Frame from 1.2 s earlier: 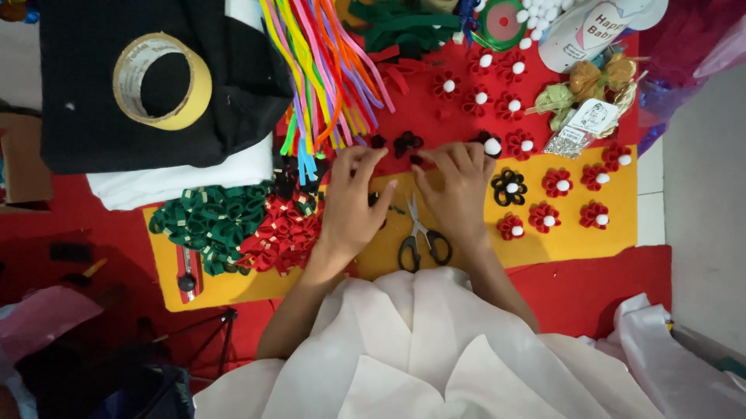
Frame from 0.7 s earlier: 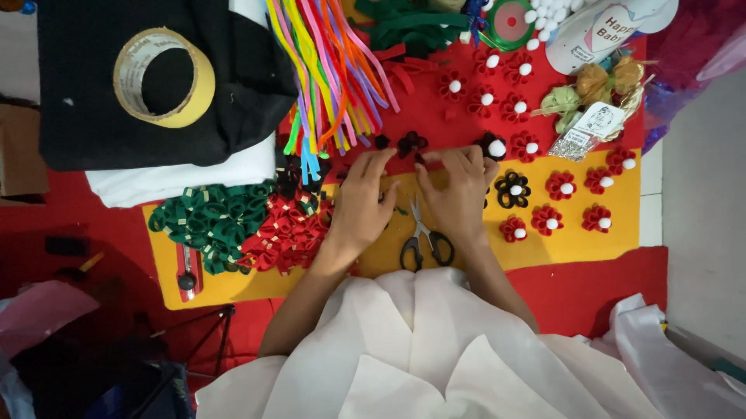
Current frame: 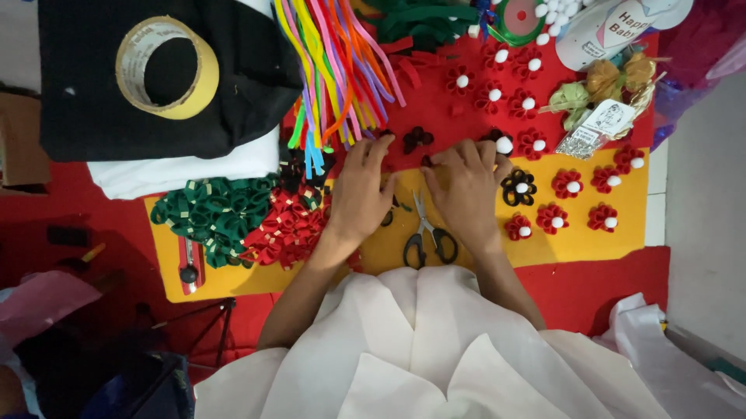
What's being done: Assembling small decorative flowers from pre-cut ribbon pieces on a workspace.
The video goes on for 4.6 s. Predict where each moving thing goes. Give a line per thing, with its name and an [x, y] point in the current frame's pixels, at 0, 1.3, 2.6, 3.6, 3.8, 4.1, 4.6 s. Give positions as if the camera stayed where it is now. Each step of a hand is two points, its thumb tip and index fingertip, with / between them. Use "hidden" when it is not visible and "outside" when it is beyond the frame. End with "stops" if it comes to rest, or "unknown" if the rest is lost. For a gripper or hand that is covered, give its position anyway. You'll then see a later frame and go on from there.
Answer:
small white pom-pom: hidden hidden hidden [425, 140] [425, 141] [427, 141] [477, 123]
left hand: [394, 172]/[393, 139] [406, 153]/[413, 126] [392, 223]/[395, 209] [386, 218]/[388, 210] stops
right hand: [426, 170]/[437, 164] [429, 154]/[425, 122] [547, 10]/[546, 5] [433, 146]/[432, 140] [435, 139]/[434, 132] [444, 130]/[439, 120] [421, 156]/[407, 135]

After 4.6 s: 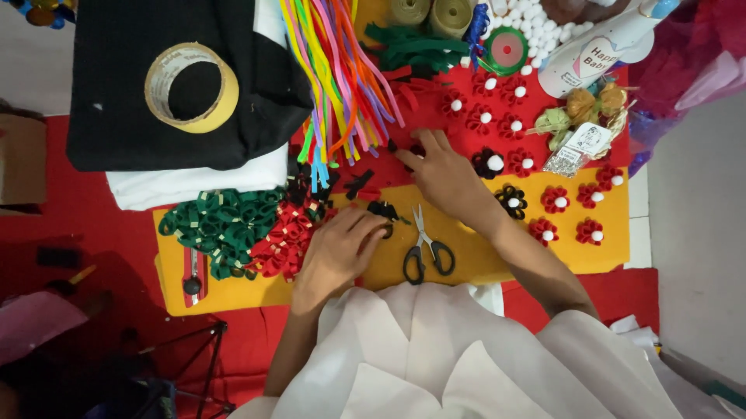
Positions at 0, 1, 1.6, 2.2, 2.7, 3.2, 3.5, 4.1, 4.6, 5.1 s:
small black ribbon flower: [417, 152] [551, 112] [536, 108] [515, 142] [460, 158] [460, 157] [460, 157] [460, 156] [456, 152] [462, 151]
small white pom-pom: [467, 144] [558, 113] [542, 110] [521, 143] [463, 158] stops
left hand: [383, 232]/[384, 225] [387, 230]/[389, 220] [389, 232]/[388, 220] [389, 230]/[390, 219] [392, 235]/[392, 226] [391, 234]/[392, 227] [392, 234]/[394, 227] [393, 233]/[393, 226] [382, 224]/[390, 219] [314, 198]/[333, 187]
right hand: [416, 174]/[403, 155] [541, 122]/[539, 99] [527, 120]/[524, 97] [501, 155]/[500, 136] [457, 174]/[451, 145] [456, 180]/[469, 145] [468, 178]/[470, 144] [452, 170]/[464, 144] [446, 140]/[455, 126] [388, 199]/[387, 175]

